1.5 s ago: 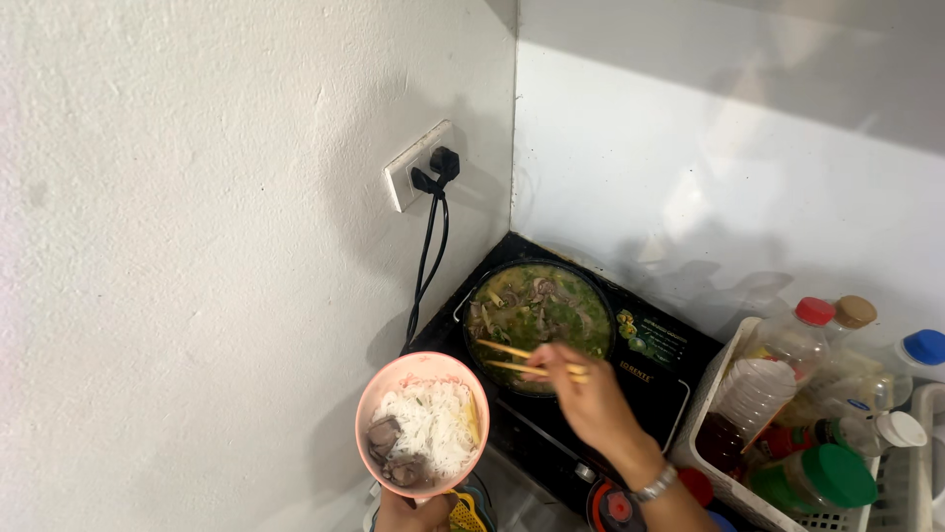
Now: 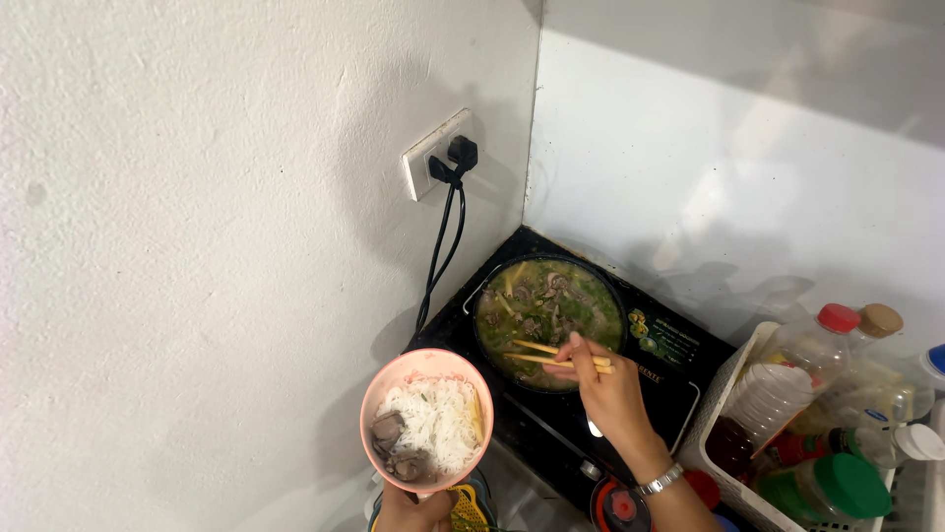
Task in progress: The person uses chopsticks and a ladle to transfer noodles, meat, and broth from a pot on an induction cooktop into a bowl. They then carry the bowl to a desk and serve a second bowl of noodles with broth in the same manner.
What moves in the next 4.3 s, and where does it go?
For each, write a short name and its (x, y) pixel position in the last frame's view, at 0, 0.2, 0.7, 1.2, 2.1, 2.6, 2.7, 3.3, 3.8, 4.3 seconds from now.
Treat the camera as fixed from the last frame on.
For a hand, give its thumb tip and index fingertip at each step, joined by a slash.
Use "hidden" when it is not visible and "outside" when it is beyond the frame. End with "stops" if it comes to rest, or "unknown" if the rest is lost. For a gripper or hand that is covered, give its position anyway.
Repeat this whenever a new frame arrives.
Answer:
pink bowl of noodles: (427, 420) (429, 418) (436, 417) (448, 412) (459, 410) (455, 408) (443, 411) (397, 429) (411, 429) (413, 430)
pair of wooden chopsticks: (560, 356) (578, 349) (621, 352) (637, 352) (653, 376) (632, 382) (617, 383) (605, 380) (585, 386) (584, 382)
left hand: (452, 493)/(408, 421) (451, 491)/(411, 421) (458, 495)/(420, 418) (469, 489)/(443, 422) (467, 489)/(446, 417) (469, 485)/(447, 410) (456, 483)/(424, 417) (423, 503)/(384, 434) (432, 503)/(402, 438) (434, 504)/(403, 434)
right hand: (572, 340)/(557, 364) (615, 327)/(586, 351) (670, 347)/(655, 354) (695, 348)/(678, 359) (729, 368)/(683, 391) (676, 383)/(644, 394) (647, 382)/(621, 393) (625, 374)/(607, 379) (616, 361)/(588, 386) (616, 366)/(584, 382)

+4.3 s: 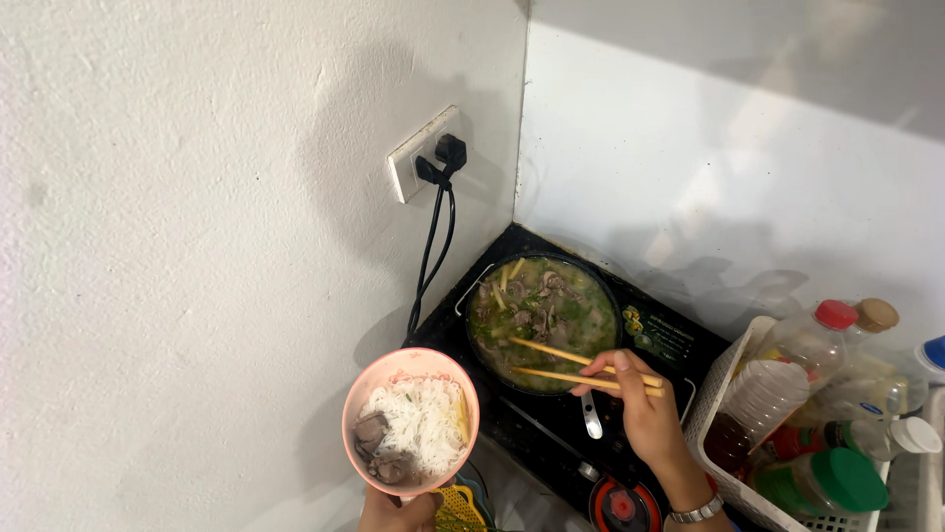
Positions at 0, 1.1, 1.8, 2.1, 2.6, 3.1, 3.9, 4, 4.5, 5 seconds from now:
pair of wooden chopsticks: (588, 371) (592, 346) (610, 356) (584, 382) (570, 367) (605, 361) (579, 366) (581, 363) (595, 359) (580, 353)
right hand: (621, 355)/(588, 370) (637, 339)/(608, 343) (659, 339)/(619, 355) (596, 384)/(584, 390) (563, 356)/(575, 382) (642, 337)/(619, 364) (591, 352)/(578, 372) (604, 349)/(586, 369) (640, 338)/(607, 358) (627, 333)/(595, 357)

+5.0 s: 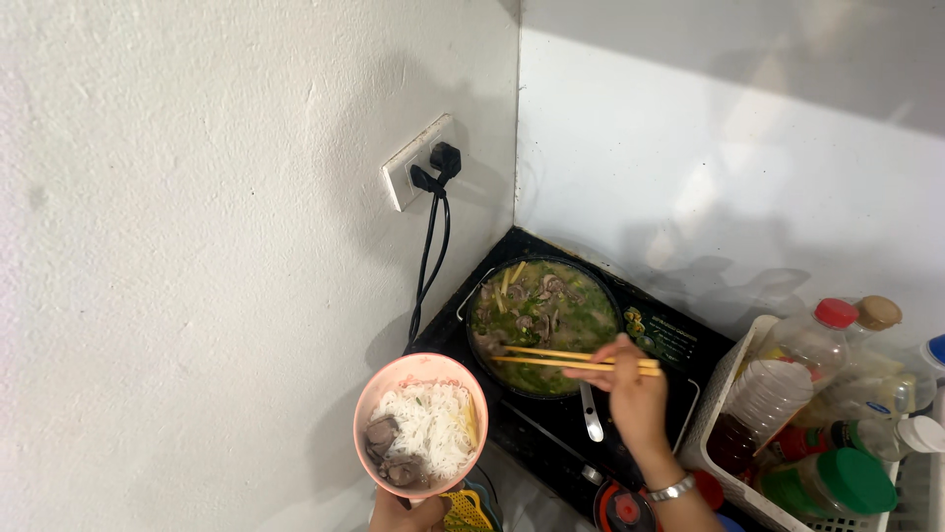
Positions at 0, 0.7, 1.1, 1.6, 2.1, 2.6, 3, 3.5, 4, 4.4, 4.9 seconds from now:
pink bowl of noodles: (421, 424) (431, 416) (451, 411) (481, 408) (482, 402) (480, 407) (466, 413) (468, 416) (473, 419) (484, 418) (487, 420)
pair of wooden chopsticks: (579, 361) (627, 354) (642, 359) (585, 385) (596, 408) (592, 417) (620, 424) (598, 427) (595, 427) (623, 411) (518, 421)
slice of meat: (490, 344) (526, 328) (536, 327) (467, 364) (476, 404) (477, 423) (477, 434) (450, 433) (461, 435) (466, 429) (463, 439)
left hand: (439, 499)/(415, 423) (449, 498)/(419, 424) (466, 486)/(441, 409) (488, 492)/(467, 415) (489, 490)/(485, 428) (489, 496)/(482, 427) (481, 501)/(478, 440) (478, 504)/(469, 435) (480, 503)/(464, 432) (484, 505)/(469, 430) (489, 508)/(470, 426)
right hand: (625, 341)/(593, 365) (694, 346)/(665, 359) (711, 356)/(682, 366) (659, 369)/(631, 386) (666, 376)/(641, 399) (672, 376)/(634, 396) (703, 377)/(652, 412) (664, 397)/(625, 421) (651, 390)/(618, 424) (701, 377)/(659, 404) (511, 406)/(521, 404)

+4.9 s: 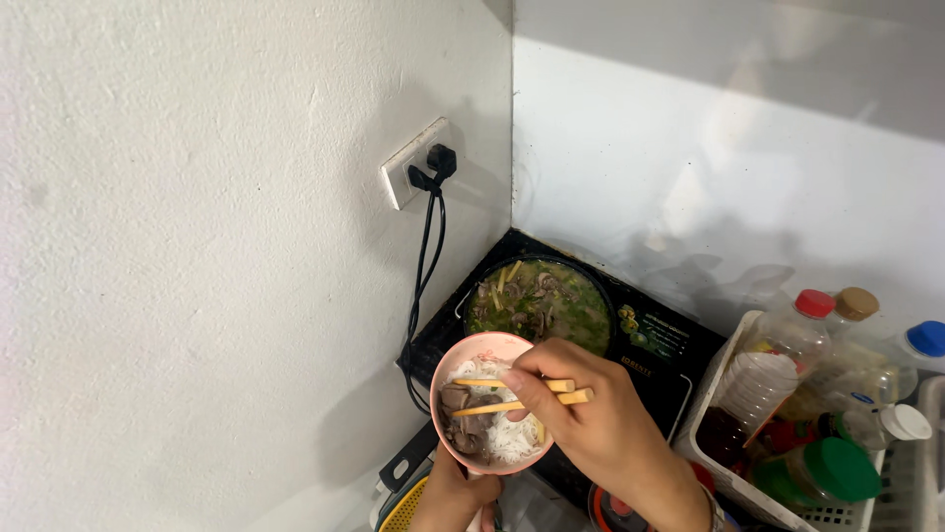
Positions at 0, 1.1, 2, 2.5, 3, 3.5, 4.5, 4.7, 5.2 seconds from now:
pink bowl of noodles: (495, 402) (491, 398) (440, 400) (444, 397) (448, 404) (461, 404) stops
pair of wooden chopsticks: (520, 395) (581, 419) (686, 384) (684, 392) (702, 438) (631, 476) (640, 467) (643, 464) (645, 457)
metal ladle: (581, 389) (581, 389) (581, 389) (581, 389) (581, 389) (581, 389) (603, 359) (612, 356) (624, 352)
slice of meat: (468, 414) (458, 406) (419, 414) (422, 410) (428, 416) (439, 417) stops
left hand: (496, 485)/(478, 408) (491, 481)/(474, 406) (460, 474)/(462, 438) (465, 466)/(456, 427) (478, 465)/(462, 422) (488, 470)/(463, 415) (486, 475)/(469, 438) stops
right hand: (513, 380)/(523, 379) (613, 393)/(602, 418) (729, 369)/(706, 387) (720, 375)/(698, 395) (755, 381)/(711, 403) (595, 407)/(597, 423) (609, 387)/(603, 409) (617, 393)/(608, 405) (625, 400)/(624, 398)

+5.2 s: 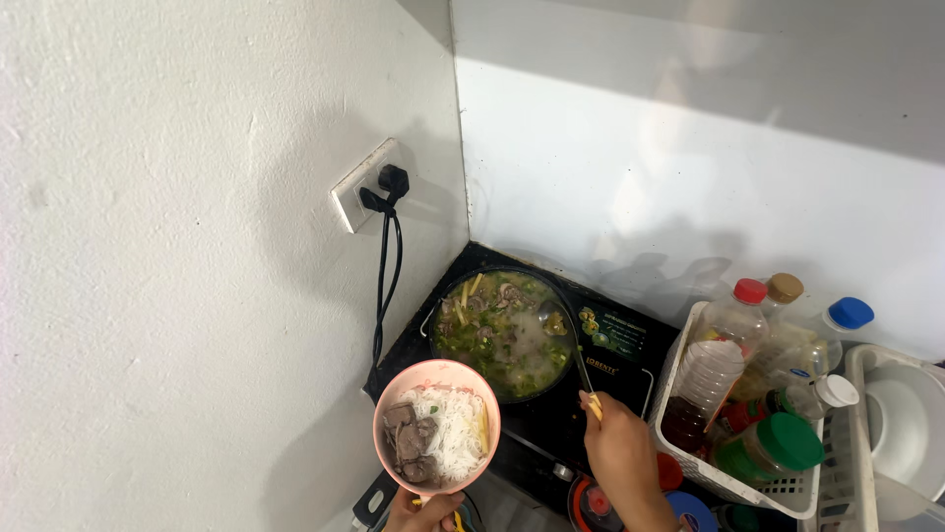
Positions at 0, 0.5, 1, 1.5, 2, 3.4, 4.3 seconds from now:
pink bowl of noodles: (437, 426) (434, 425) (430, 424) (430, 423) (440, 406) (461, 379) (447, 399)
pair of wooden chopsticks: (611, 458) (614, 454) (618, 461) (615, 460) (621, 462) (621, 470) (627, 476)
metal ladle: (576, 359) (579, 352) (568, 359) (569, 362) (573, 363) (532, 381) (569, 369)
slice of meat: (413, 439) (412, 438) (406, 437) (406, 435) (418, 417) (437, 388) (422, 410)
left hand: (456, 496)/(442, 464) (453, 497)/(434, 459) (449, 496)/(431, 460) (449, 495)/(431, 458) (457, 478)/(435, 445) (475, 443)/(466, 438) (462, 467)/(452, 462)
right hand: (588, 404)/(588, 402) (591, 393)/(596, 389) (585, 385)/(580, 405) (598, 383)/(586, 399) (605, 384)/(589, 403) (576, 426)/(576, 433) (595, 398)/(585, 418)

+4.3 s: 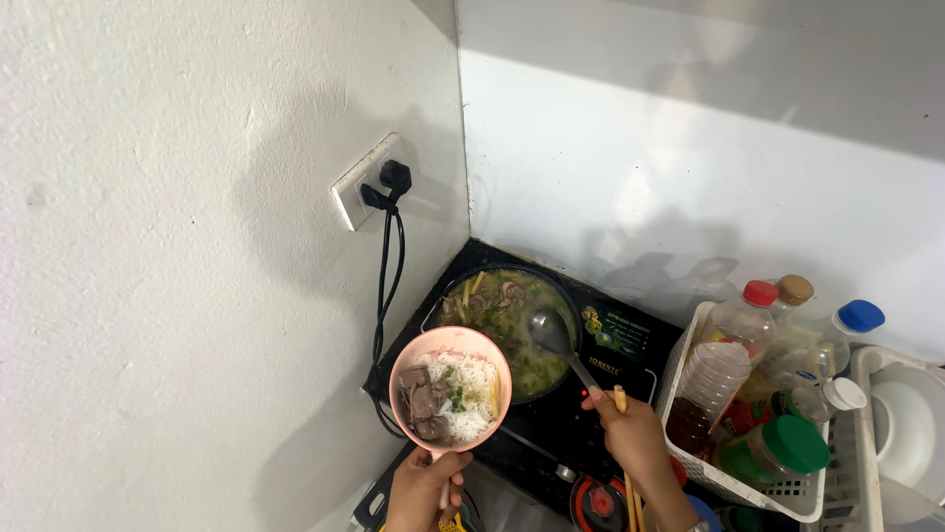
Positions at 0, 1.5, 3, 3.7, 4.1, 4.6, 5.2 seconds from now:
pink bowl of noodles: (450, 389) (444, 393) (463, 369) (437, 387) (434, 389) (445, 384) (458, 375)
metal ladle: (571, 359) (563, 361) (545, 363) (572, 369) (563, 369) (569, 366) (561, 362)
slice of meat: (425, 399) (419, 403) (439, 378) (414, 399) (410, 402) (421, 395) (435, 384)
left hand: (464, 455)/(455, 450) (455, 462)/(446, 460) (473, 432)/(470, 434) (448, 455)/(450, 454) (446, 458)/(448, 459) (455, 451)/(457, 450) (468, 441)/(466, 440)

